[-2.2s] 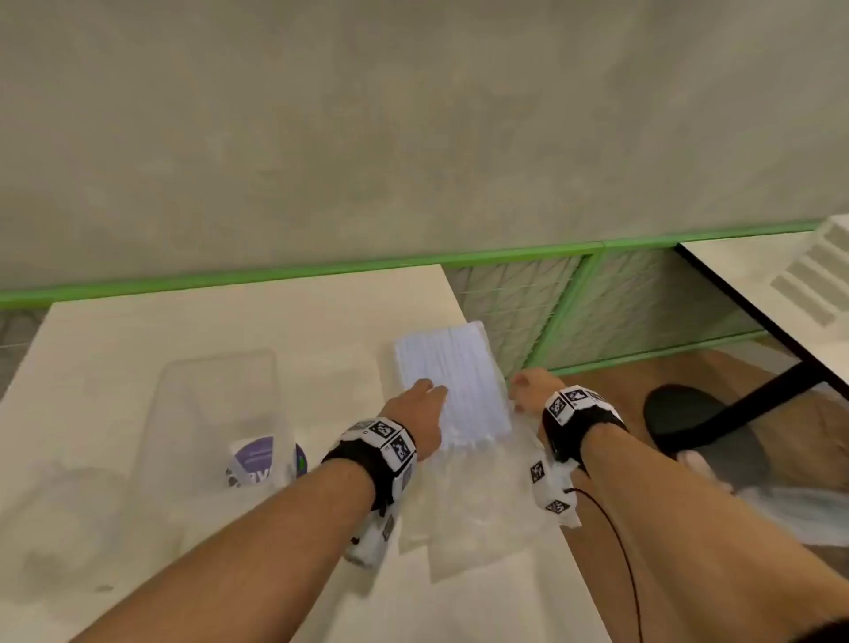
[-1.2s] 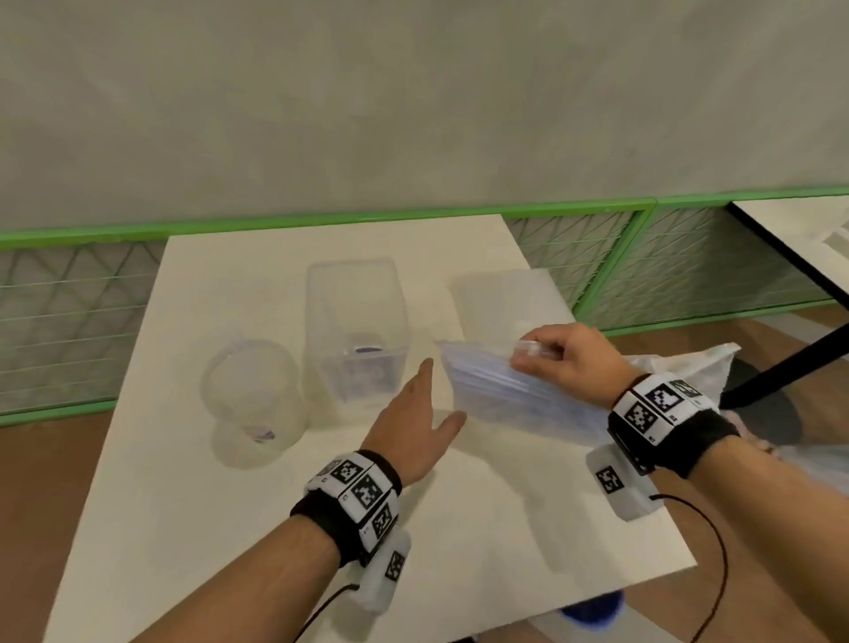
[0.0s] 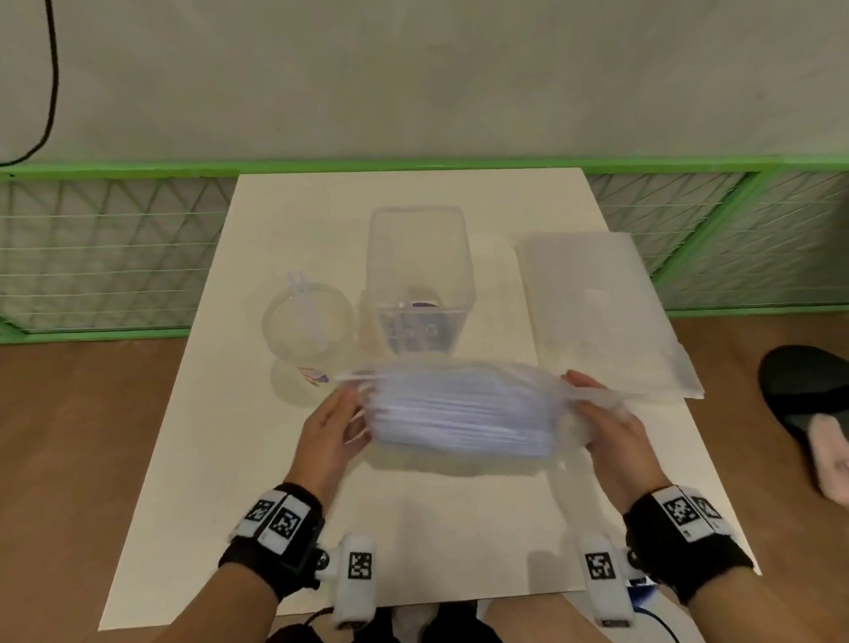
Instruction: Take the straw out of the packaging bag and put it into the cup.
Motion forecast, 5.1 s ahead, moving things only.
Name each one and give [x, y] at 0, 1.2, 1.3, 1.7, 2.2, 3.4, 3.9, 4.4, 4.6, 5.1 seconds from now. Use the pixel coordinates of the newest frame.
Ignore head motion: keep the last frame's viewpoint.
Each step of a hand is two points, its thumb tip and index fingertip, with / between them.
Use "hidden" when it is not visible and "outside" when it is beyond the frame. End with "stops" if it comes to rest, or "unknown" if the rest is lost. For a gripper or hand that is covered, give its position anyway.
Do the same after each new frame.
clear plastic bag of straws: [462, 411] [453, 411] [451, 413] [457, 415] [486, 407] [406, 422] [415, 424] [423, 425] [433, 429] [444, 437]
left hand: [365, 396]/[382, 384] [364, 423]/[363, 405] [360, 427]/[362, 408] [342, 424]/[346, 414] [344, 425]/[349, 421] [334, 434]/[342, 411] [364, 417]/[358, 448] [331, 455]/[351, 379] [355, 452]/[371, 367] [357, 460]/[386, 373]
right hand: [573, 403]/[564, 381] [565, 421]/[571, 403] [557, 431]/[560, 410] [568, 393]/[564, 392] [377, 416]/[368, 398] [492, 405]/[493, 412] [519, 428]/[495, 371] [543, 436]/[508, 370] [542, 441]/[496, 386] [544, 455]/[528, 371]

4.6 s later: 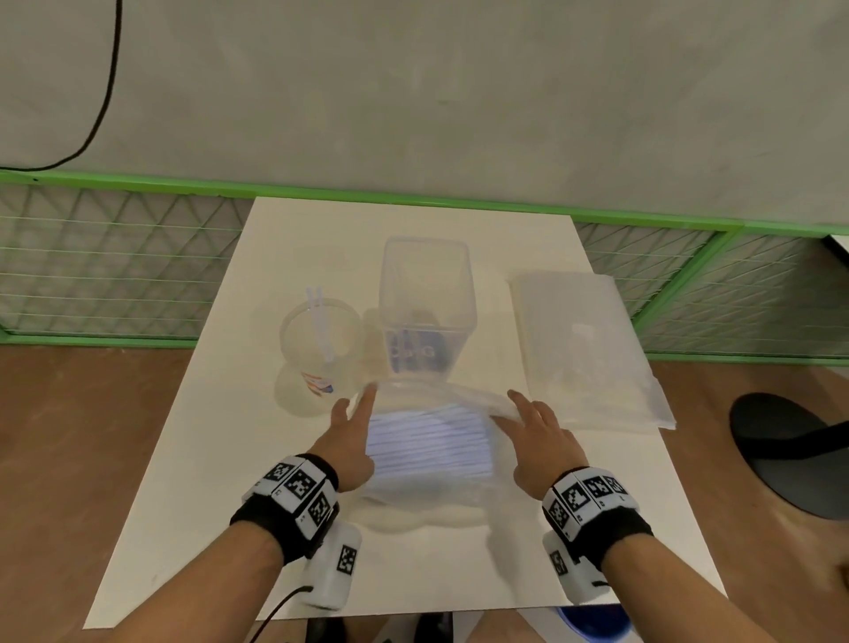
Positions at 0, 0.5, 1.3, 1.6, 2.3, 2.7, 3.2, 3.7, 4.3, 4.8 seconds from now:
clear plastic bag of straws: [430, 441] [440, 449] [448, 442] [445, 418] [438, 445] [439, 413] [434, 427] [424, 446] [422, 456] [410, 461]
left hand: [355, 459]/[376, 379] [357, 467]/[391, 385] [368, 454]/[402, 381] [348, 452]/[389, 373] [342, 474]/[384, 401] [341, 446]/[368, 377] [355, 462]/[369, 407] [334, 488]/[349, 413] [336, 491]/[343, 415] [317, 499]/[319, 422]
right hand: [530, 458]/[489, 405] [531, 472]/[520, 391] [515, 470]/[510, 397] [526, 457]/[530, 378] [522, 480]/[511, 406] [516, 438]/[518, 366] [433, 493]/[411, 471] [400, 521]/[385, 494] [400, 529]/[390, 515] [390, 504]/[384, 497]

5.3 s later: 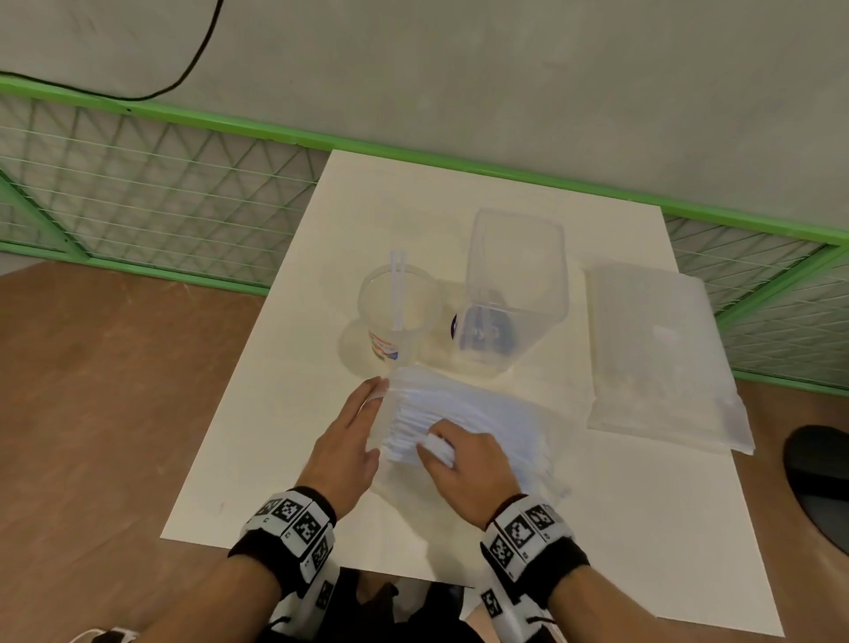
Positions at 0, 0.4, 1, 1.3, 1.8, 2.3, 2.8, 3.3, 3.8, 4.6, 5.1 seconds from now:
clear plastic bag of straws: [470, 430] [460, 428] [460, 438] [455, 438] [451, 435] [469, 438] [466, 438] [466, 438] [455, 433] [458, 443] [453, 441]
bunch of pale blue wrapped straws: [440, 449] [476, 453] [473, 216] [413, 281] [401, 291] [401, 291] [401, 291] [401, 291] [401, 291] [401, 291] hidden
bunch of pale blue wrapped straws: hidden hidden hidden hidden hidden hidden hidden hidden [468, 430] [490, 364] [415, 282]
right hand: [420, 445]/[430, 453] [457, 447]/[468, 468] [449, 207]/[451, 219] [384, 256]/[412, 238] [460, 219]/[463, 193] [429, 469]/[414, 448] [431, 487]/[422, 469] [426, 471]/[422, 456] [445, 416]/[435, 434] [473, 356]/[479, 362] [388, 268]/[412, 237]

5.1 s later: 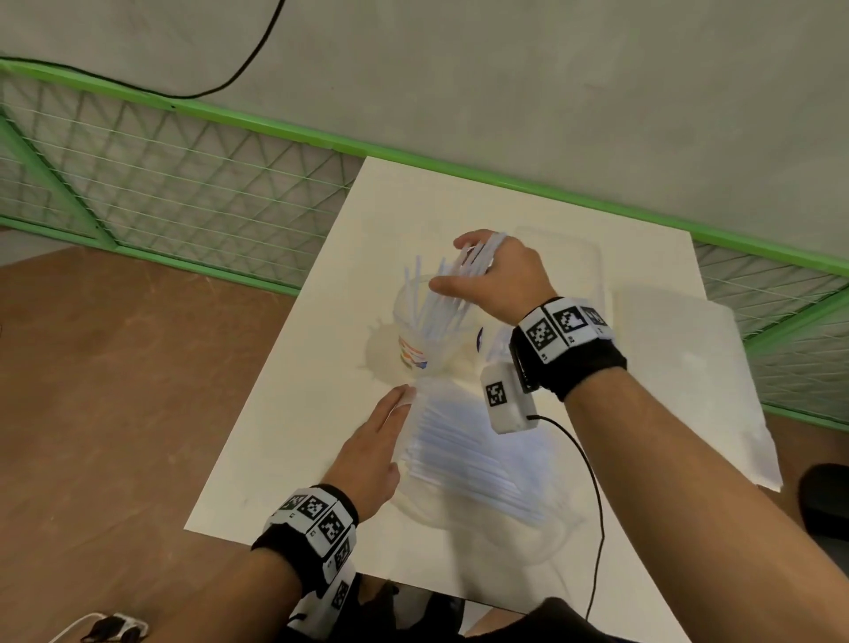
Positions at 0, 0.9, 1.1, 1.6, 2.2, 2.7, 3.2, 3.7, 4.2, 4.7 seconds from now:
bunch of pale blue wrapped straws: hidden hidden hidden hidden hidden [465, 482] [493, 456] [497, 468] [503, 487] [555, 354]
right hand: [431, 280]/[455, 250] [450, 504]/[437, 469] [451, 533]/[440, 494] [450, 529]/[441, 493] [443, 525]/[441, 497] [424, 480]/[433, 457] [458, 437]/[464, 452] [477, 470]/[499, 489] [472, 495]/[473, 486] [530, 344]/[535, 347]

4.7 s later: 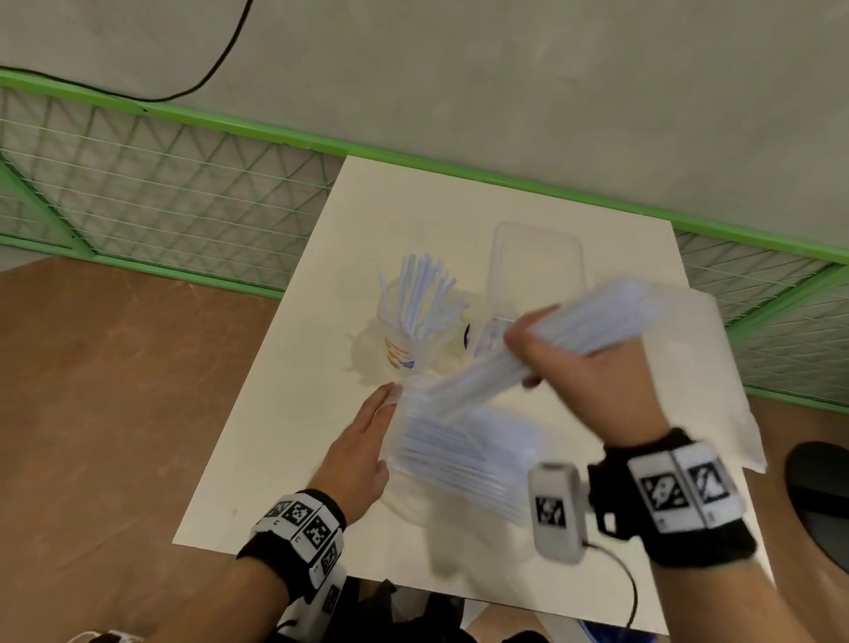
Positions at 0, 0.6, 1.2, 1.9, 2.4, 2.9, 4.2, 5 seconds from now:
clear plastic bag of straws: [470, 453] [460, 450] [446, 457] [449, 449] [448, 447] [451, 446] [448, 446] [444, 448]
bunch of pale blue wrapped straws: [537, 350] [428, 302] hidden hidden hidden hidden hidden hidden
left hand: [378, 463]/[399, 389] [372, 457]/[393, 381] [370, 460]/[391, 385] [363, 455]/[389, 382] [363, 453]/[386, 379] stops
right hand: [512, 341]/[516, 344] [412, 262]/[442, 216] [371, 333]/[440, 253] [374, 287]/[380, 253] [390, 244]/[399, 235] [387, 268]/[401, 269] [395, 269]/[398, 257] [403, 245]/[405, 253]

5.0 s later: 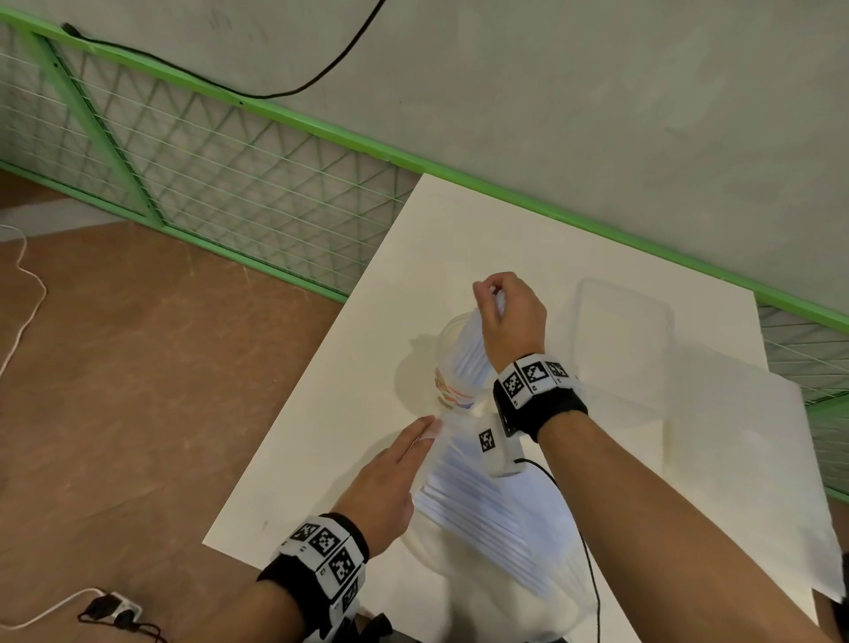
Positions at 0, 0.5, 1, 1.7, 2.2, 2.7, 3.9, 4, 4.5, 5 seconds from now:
clear plastic bag of straws: [494, 508] [491, 507] [501, 499] [507, 499] [511, 496] [512, 499] [503, 494] [504, 495] [502, 495] [511, 491]
bunch of pale blue wrapped straws: hidden hidden hidden hidden [479, 539] [481, 533] [582, 393] [592, 331] hidden hidden
right hand: [483, 284]/[482, 292] [488, 329]/[472, 305] [456, 577]/[456, 535] [450, 570]/[459, 542] [464, 529]/[463, 504] [463, 530]/[460, 509] [562, 364]/[561, 383] [576, 301]/[572, 324] [494, 317]/[547, 255] [469, 528]/[451, 486]

